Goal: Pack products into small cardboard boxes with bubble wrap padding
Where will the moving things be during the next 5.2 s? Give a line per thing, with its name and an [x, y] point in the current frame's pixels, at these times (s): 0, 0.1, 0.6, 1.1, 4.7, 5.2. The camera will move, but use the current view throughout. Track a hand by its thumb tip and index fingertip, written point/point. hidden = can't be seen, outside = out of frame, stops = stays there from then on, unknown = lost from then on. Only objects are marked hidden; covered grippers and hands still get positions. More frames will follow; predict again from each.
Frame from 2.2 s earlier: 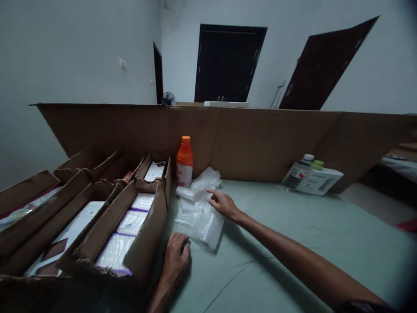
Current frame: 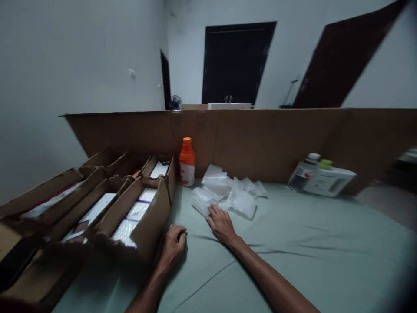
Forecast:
left hand: [182, 234]/[186, 234] [181, 233]/[186, 233] outside/[188, 306] outside [26, 247]/[11, 247] unknown

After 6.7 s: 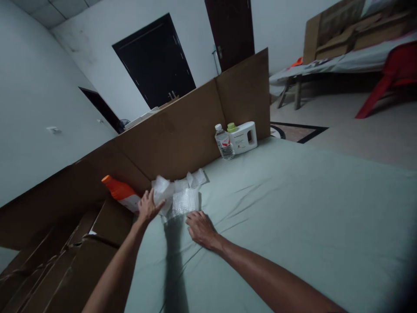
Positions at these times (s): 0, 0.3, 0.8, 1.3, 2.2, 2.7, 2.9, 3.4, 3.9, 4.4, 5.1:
bubble wrap strip: [160, 191] [158, 210] stops
bubble wrap sheet: [186, 202] [193, 201] [209, 206] [209, 206] [209, 206] [209, 206] [217, 202] [168, 192] [175, 190] stops
cardboard box of purple-edged white packs: [85, 278] [85, 278] [85, 278] [85, 278] [85, 278] [85, 278] [85, 278] [85, 278] [85, 278] [85, 278] [87, 311]
left hand: [159, 198]/[151, 190] [169, 246]/[164, 235] [185, 306]/[179, 281] outside [161, 295]/[165, 278] [166, 262]/[168, 253] [166, 261]/[168, 252] [166, 261]/[169, 251] [165, 260]/[168, 251] outside outside/[63, 308]
right hand: [188, 229]/[186, 227] [188, 229]/[186, 227] [186, 223]/[184, 224] [186, 252]/[183, 240] [196, 272]/[188, 266] [190, 218]/[187, 210] [197, 204]/[193, 194] [160, 203]/[154, 199] [191, 236]/[186, 228] [190, 231]/[185, 226] [190, 232]/[185, 227]

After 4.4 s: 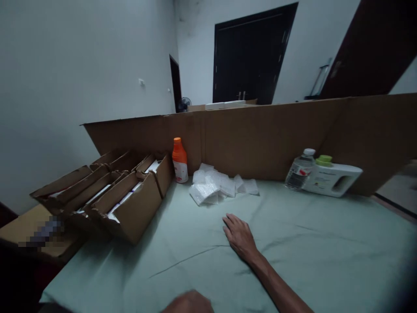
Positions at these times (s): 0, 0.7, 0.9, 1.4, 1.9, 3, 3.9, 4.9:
bubble wrap strip: [203, 192] [203, 192] [203, 192] [203, 192] [203, 192] [203, 192] [258, 226] [254, 221]
cardboard box of purple-edged white packs: [128, 207] [140, 221] [152, 245] [147, 254] [157, 244] [180, 211] [182, 208] [191, 199]
left hand: [204, 307]/[208, 294] [134, 224]/[143, 209] [127, 262]/[138, 243] [110, 289]/[68, 270] unknown
right hand: [226, 226]/[222, 219] [227, 227]/[222, 220] [226, 227]/[222, 220] [226, 227]/[221, 221] [207, 251]/[196, 237] [223, 209]/[216, 204] [295, 250]/[275, 238] [250, 220]/[252, 217]

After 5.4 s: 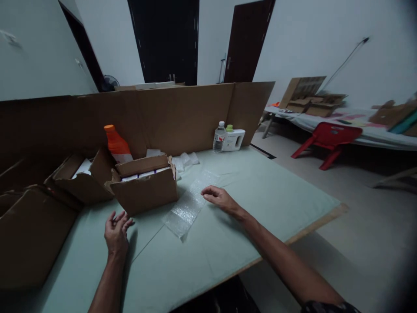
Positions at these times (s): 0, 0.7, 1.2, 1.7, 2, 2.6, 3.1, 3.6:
bubble wrap strip: [187, 210] [192, 221] [193, 232] [191, 231] [192, 229] [188, 232] [184, 240] [183, 247]
left hand: [126, 217]/[118, 211] [168, 264]/[159, 235] [183, 258]/[177, 237] [181, 270]/[182, 246] [184, 252]/[182, 235] [180, 254]/[178, 237] [177, 254]/[174, 236] [172, 256]/[168, 239]
right hand: [201, 199]/[198, 196] [188, 244]/[183, 249] [209, 255]/[202, 239] [201, 255]/[195, 254] [204, 262]/[196, 250] [201, 260]/[192, 249] [199, 260]/[191, 249] [197, 253]/[189, 241]

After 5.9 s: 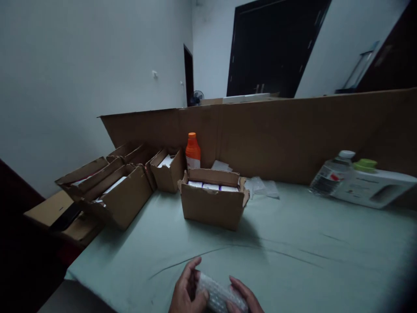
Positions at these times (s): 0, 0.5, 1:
bubble wrap strip: [220, 294] [205, 280] [213, 216]
left hand: [208, 290]/[202, 261] [192, 288]/[194, 258] [160, 169]/[163, 159]

